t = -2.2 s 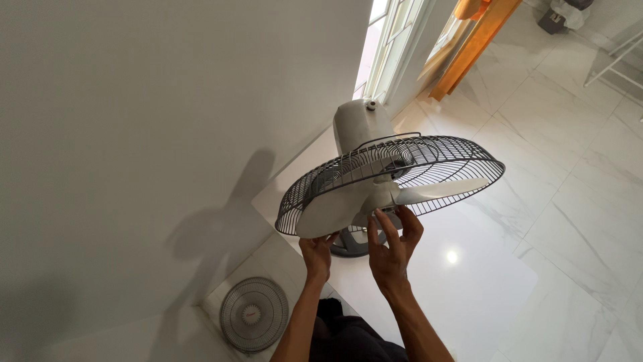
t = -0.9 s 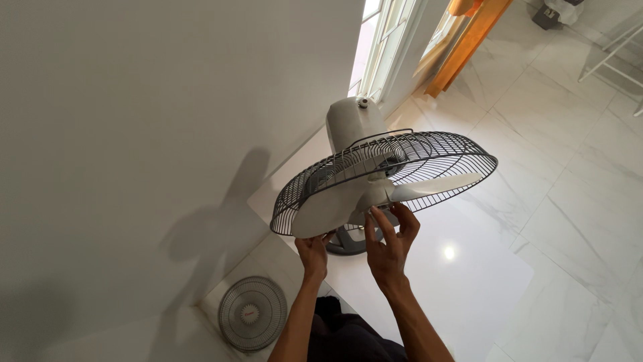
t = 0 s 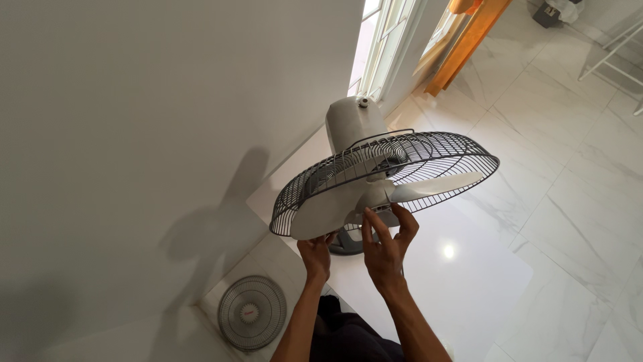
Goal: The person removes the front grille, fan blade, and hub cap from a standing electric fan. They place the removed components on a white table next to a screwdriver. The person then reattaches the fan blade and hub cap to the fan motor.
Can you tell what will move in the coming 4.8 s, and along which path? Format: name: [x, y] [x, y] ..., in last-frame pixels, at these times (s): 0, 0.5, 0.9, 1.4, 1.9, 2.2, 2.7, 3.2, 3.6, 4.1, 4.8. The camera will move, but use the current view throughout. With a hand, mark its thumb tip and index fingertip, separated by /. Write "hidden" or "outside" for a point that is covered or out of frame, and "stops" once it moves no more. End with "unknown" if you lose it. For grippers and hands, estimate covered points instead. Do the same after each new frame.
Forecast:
grey three-blade fan propeller: [375, 194] [373, 196] [377, 196] [382, 205] [382, 205] [382, 205] [382, 205] [364, 204] [362, 195] [363, 204] [357, 202]
left hand: [324, 228]/[324, 221] [320, 229]/[323, 221] [324, 229]/[325, 222] [325, 244]/[311, 228] [334, 273]/[322, 253] [346, 286]/[333, 266] [334, 277]/[322, 262] [302, 230]/[281, 218] [289, 226]/[289, 212] [292, 231]/[297, 221] [295, 233]/[295, 222]
right hand: [362, 221]/[366, 210] [362, 222]/[386, 210] [364, 219]/[386, 207] [374, 254]/[402, 239] [376, 280]/[400, 262] [388, 288]/[409, 268] [399, 247]/[409, 229] [384, 220]/[383, 210] [349, 222]/[350, 214] [328, 230]/[327, 227] [391, 213]/[395, 208]

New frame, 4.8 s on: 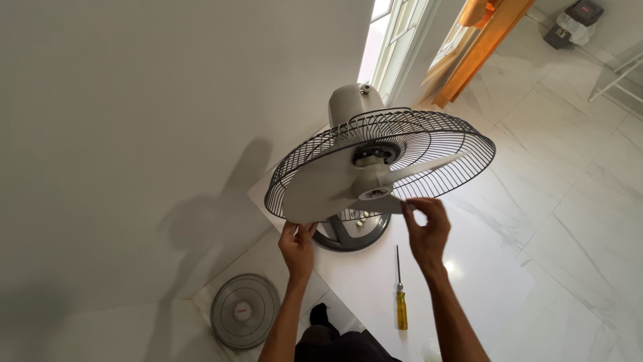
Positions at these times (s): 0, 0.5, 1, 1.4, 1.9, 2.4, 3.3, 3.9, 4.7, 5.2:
grey three-blade fan propeller: [373, 183] [372, 184] [374, 185] [379, 185] [382, 186] [378, 187] [398, 173] stops
left hand: [305, 221]/[306, 211] [302, 220]/[300, 208] [305, 222]/[306, 213] [306, 222]/[306, 209] [309, 222]/[311, 212] [306, 224]/[305, 211] [312, 230]/[307, 219] [354, 281]/[342, 264] outside outside
right hand: [404, 206]/[408, 200] [421, 190]/[426, 182] [412, 204]/[416, 198] [370, 217]/[373, 212] [341, 216]/[342, 217] [376, 217]/[378, 215] [410, 216]/[429, 200] [416, 285]/[432, 261] outside/[445, 351] outside/[457, 335]

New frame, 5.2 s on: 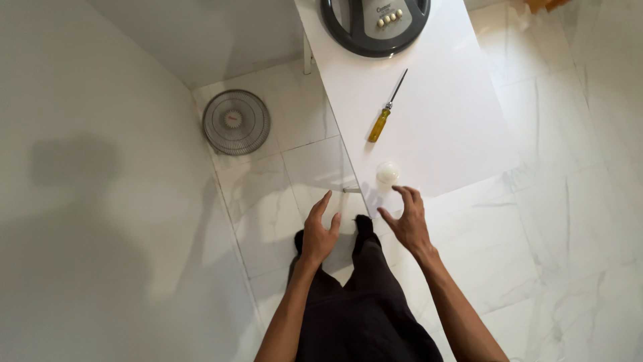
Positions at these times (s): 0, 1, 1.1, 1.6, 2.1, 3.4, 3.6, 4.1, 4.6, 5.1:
round white plastic hub cap: [388, 174] [388, 174] [402, 168] [421, 214] [382, 250] [345, 256] [363, 258] [419, 273] [442, 274] [404, 217]
left hand: [339, 214]/[330, 191] [381, 204]/[368, 190] [382, 202]/[368, 188] [390, 206]/[391, 197] [363, 230]/[362, 220] [338, 230]/[342, 225] [350, 237]/[350, 229] [390, 255]/[393, 253] [400, 257]/[406, 256] [379, 213]/[378, 206]
right hand: [380, 211]/[394, 187] [391, 185]/[390, 155] [391, 186]/[389, 156] [415, 223]/[393, 179] [384, 245]/[374, 200] [363, 249]/[355, 208] [372, 242]/[368, 209] [415, 230]/[420, 231] [427, 236]/[436, 240] [405, 205]/[412, 199]

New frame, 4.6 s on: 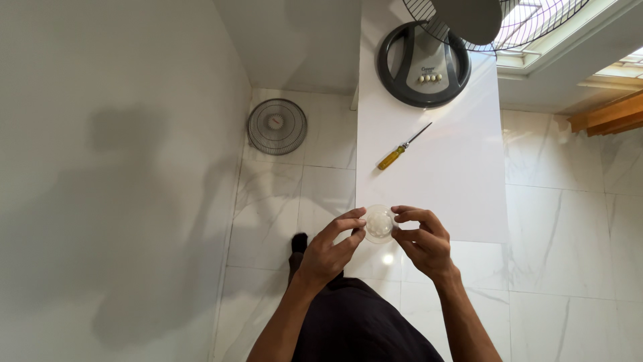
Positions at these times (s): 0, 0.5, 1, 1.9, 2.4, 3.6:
grey three-blade fan propeller: [467, 14] [467, 14] [467, 14] [467, 14] [449, 31] [445, 12]
round white plastic hub cap: [379, 223] [370, 189] [361, 126] [402, 80] [431, 77] [436, 32]
left hand: [359, 236]/[364, 234] [354, 194]/[355, 185] [346, 118]/[351, 111] [391, 63]/[396, 66] [388, 43]/[391, 35] [387, 20]/[394, 24]
right hand: [390, 232]/[396, 237] [380, 201]/[387, 195] [375, 134]/[377, 133] [393, 93]/[409, 82] [412, 75]/[430, 74] [420, 39]/[448, 24]

